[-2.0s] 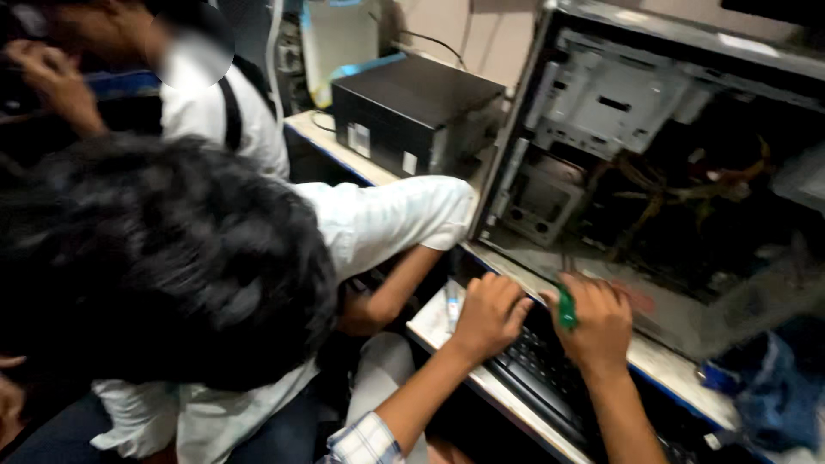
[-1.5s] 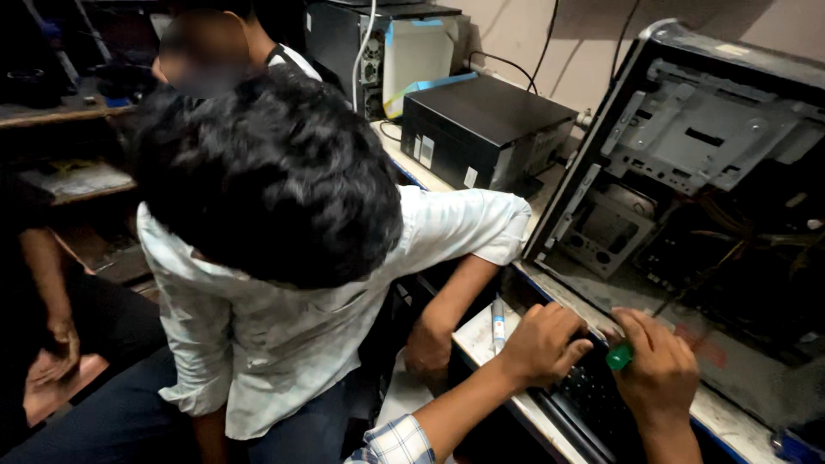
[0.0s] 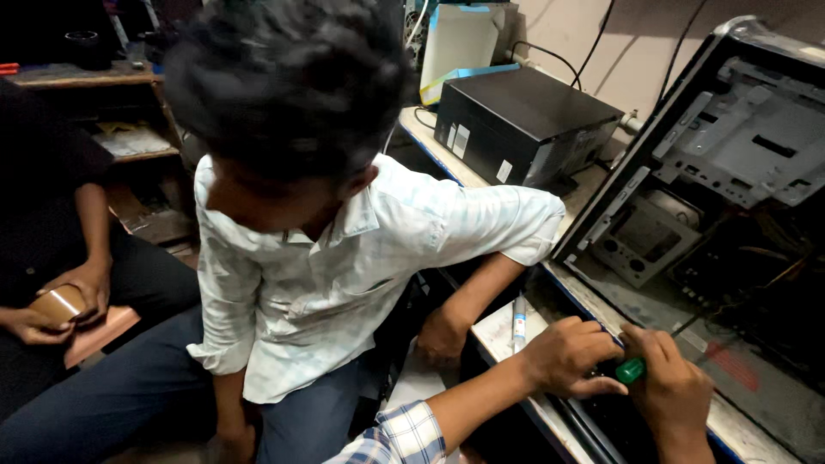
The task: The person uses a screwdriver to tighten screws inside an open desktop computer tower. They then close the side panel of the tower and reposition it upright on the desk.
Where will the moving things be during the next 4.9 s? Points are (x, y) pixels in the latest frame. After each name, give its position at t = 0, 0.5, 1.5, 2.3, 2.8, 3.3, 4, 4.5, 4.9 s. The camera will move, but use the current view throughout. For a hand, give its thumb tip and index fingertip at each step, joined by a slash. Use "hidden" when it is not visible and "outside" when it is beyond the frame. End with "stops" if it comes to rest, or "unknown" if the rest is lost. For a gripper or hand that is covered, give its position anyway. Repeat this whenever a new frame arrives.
green-handled screwdriver: (632, 369) (625, 363) (641, 361) (638, 365) (629, 351) (640, 358) (649, 370) (654, 358) (642, 356)
left hand: (620, 396)/(610, 360) (618, 388)/(611, 356) (618, 381)/(621, 345) (618, 387)/(627, 351) (615, 370)/(616, 345) (615, 387)/(622, 358) (607, 378)/(629, 362) (614, 376)/(632, 357) (621, 369)/(626, 336)
right hand: (630, 350)/(627, 327) (616, 359)/(622, 324) (616, 342)/(620, 303) (617, 352)/(629, 319) (614, 360)/(629, 325) (623, 344)/(636, 326) (636, 346)/(647, 333) (646, 359)/(647, 325) (648, 354)/(645, 328)

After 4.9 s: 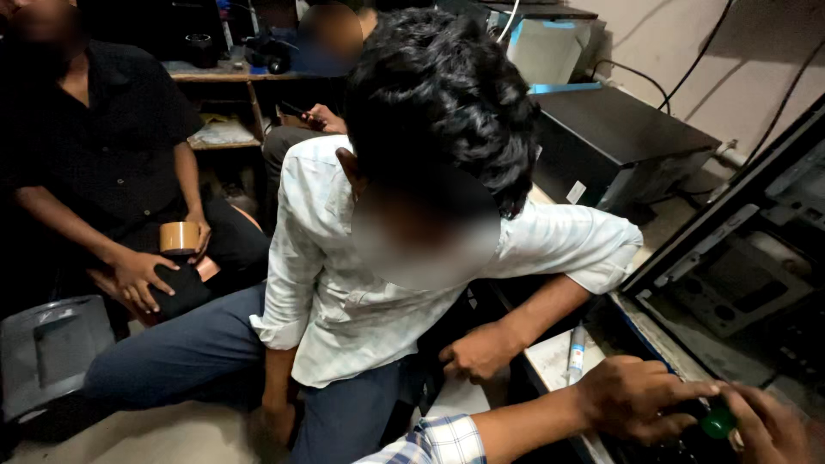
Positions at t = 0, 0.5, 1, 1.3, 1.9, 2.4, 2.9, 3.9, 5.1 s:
green-handled screwdriver: (718, 421) (710, 420) (697, 412) (691, 405) (422, 354) (588, 362) (747, 451) outside outside
white and blue pen-like tube: (575, 356) (575, 356) (575, 356) (575, 356) (575, 356) (575, 356) (575, 356) (575, 356) (606, 367)
left hand: (692, 429)/(702, 393) (688, 431)/(684, 394) (686, 437)/(680, 398) (661, 427)/(637, 403) (436, 366)/(447, 367) (457, 458)/(464, 436) (541, 454)/(556, 432) (565, 399)/(574, 361) (597, 348)/(608, 338)
right hand: (726, 420)/(726, 390) (709, 421)/(716, 385) (703, 422)/(700, 380) (701, 420)/(699, 391) (423, 402)/(415, 388) (582, 386)/(572, 389) (739, 383)/(747, 365) (796, 403)/(767, 400) (808, 412)/(776, 411)

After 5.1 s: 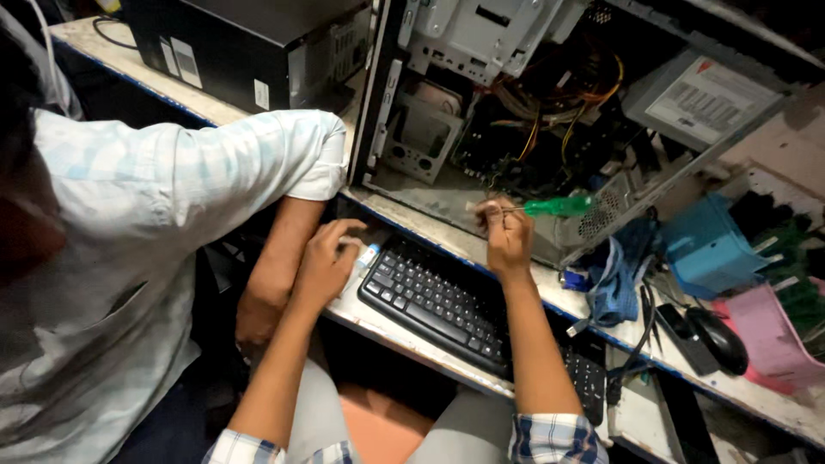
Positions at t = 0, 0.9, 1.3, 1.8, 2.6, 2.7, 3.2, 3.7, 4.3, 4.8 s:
green-handled screwdriver: (536, 208) (506, 233) (520, 237) (743, 297) hidden hidden hidden hidden hidden hidden
white and blue pen-like tube: (366, 258) (362, 247) (369, 247) (370, 240) (377, 236) (377, 236) (378, 238) (392, 236) (401, 245) (405, 246)
left hand: (357, 242)/(361, 228) (365, 267)/(370, 260) (365, 262)/(368, 251) (364, 269)/(367, 256) (376, 252)/(373, 245) (379, 260)/(376, 252) (380, 270)/(379, 264) (383, 271)/(386, 260) (387, 269)/(387, 253) (390, 268)/(388, 254)
right hand: (490, 202)/(477, 211) (474, 208)/(476, 210) (489, 207)/(492, 216) (708, 266)/(672, 274) (598, 272)/(600, 271) (514, 267)/(512, 264) (392, 279)/(397, 269) (423, 271)/(423, 260) (709, 372)/(725, 372) (672, 342)/(680, 338)

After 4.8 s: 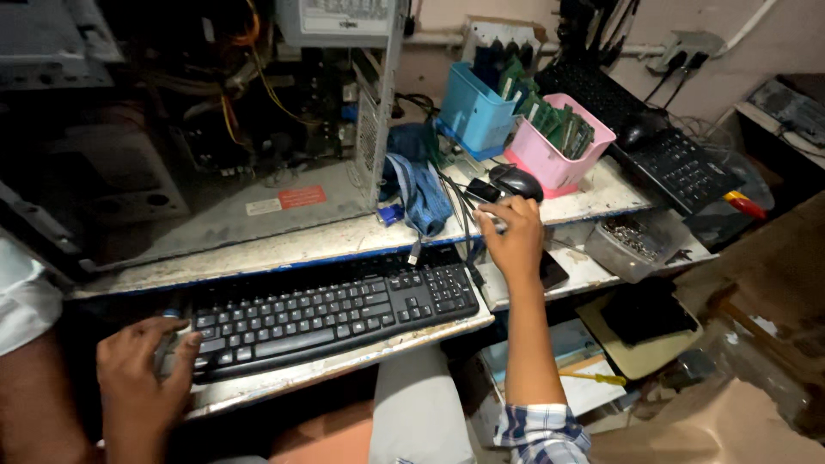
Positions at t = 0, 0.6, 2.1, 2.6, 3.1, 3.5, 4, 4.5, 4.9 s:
black HP computer tower with open side: (206, 110) (206, 110) (206, 110) (206, 110) (206, 110) (206, 110) (206, 110) (206, 110) (206, 44)
left hand: (195, 338)/(180, 326) (187, 344)/(165, 339) unknown
right hand: (479, 217)/(481, 210) (470, 218)/(470, 204) (659, 143)/(639, 137) (467, 271)/(476, 262) (453, 263)/(460, 266) (440, 270)/(446, 274) (393, 259)/(400, 259) (352, 175)/(377, 147) (349, 168)/(376, 160)

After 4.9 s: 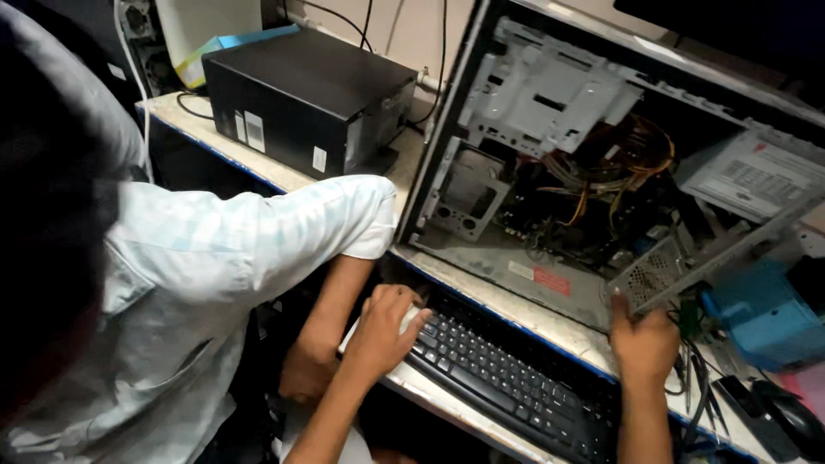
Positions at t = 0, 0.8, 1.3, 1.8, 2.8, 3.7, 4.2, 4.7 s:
black HP computer tower with open side: (599, 161) (603, 162) (606, 177) (605, 194) (636, 254) stops
black power cable: hidden hidden (698, 338) (739, 335) (696, 330) (689, 332) (703, 343) (698, 342)
left hand: (427, 314)/(416, 300) (466, 296)/(439, 245) (469, 262)/(432, 227) (474, 275)/(452, 252) (468, 287)/(450, 259) (468, 289)/(459, 259) unknown
right hand: (616, 296)/(641, 305) (612, 335)/(631, 328) (624, 346)/(644, 350) (628, 361)/(649, 361) (694, 347)/(674, 348) (668, 333)/(656, 346) (674, 339)/(666, 350) (664, 336)/(659, 350)

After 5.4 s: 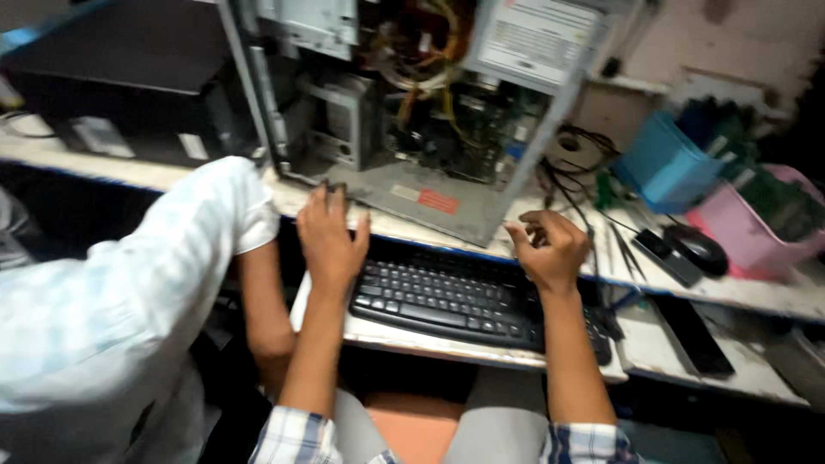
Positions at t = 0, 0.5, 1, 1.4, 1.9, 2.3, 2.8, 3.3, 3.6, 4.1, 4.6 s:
black HP computer tower with open side: (419, 90) (419, 90) (419, 77) (466, 62) (456, 81) (442, 100) (469, 90) (469, 103) (473, 117) (479, 120) (490, 118)
black power cable: (548, 204) (577, 168) (550, 173) (549, 167) (548, 180) (558, 175) (585, 164) stops
left hand: (364, 216)/(337, 188) (339, 207)/(277, 181) (368, 229)/(322, 185) (415, 278)/(425, 241) (403, 245)/(411, 228) (380, 229)/(366, 198) (333, 147)/(357, 145) (364, 177)/(361, 178) (395, 214)/(368, 198) (423, 262)/(384, 213) (407, 268)/(382, 219)
right hand: (504, 219)/(523, 218) (526, 187)/(550, 175) (544, 128)/(554, 117) (542, 109)/(547, 104) (537, 120)/(546, 115) (568, 129)/(596, 123) (389, 250)/(430, 193) (432, 261)/(456, 214) (468, 271)/(479, 231) (484, 271)/(496, 220) (449, 279)/(508, 207)

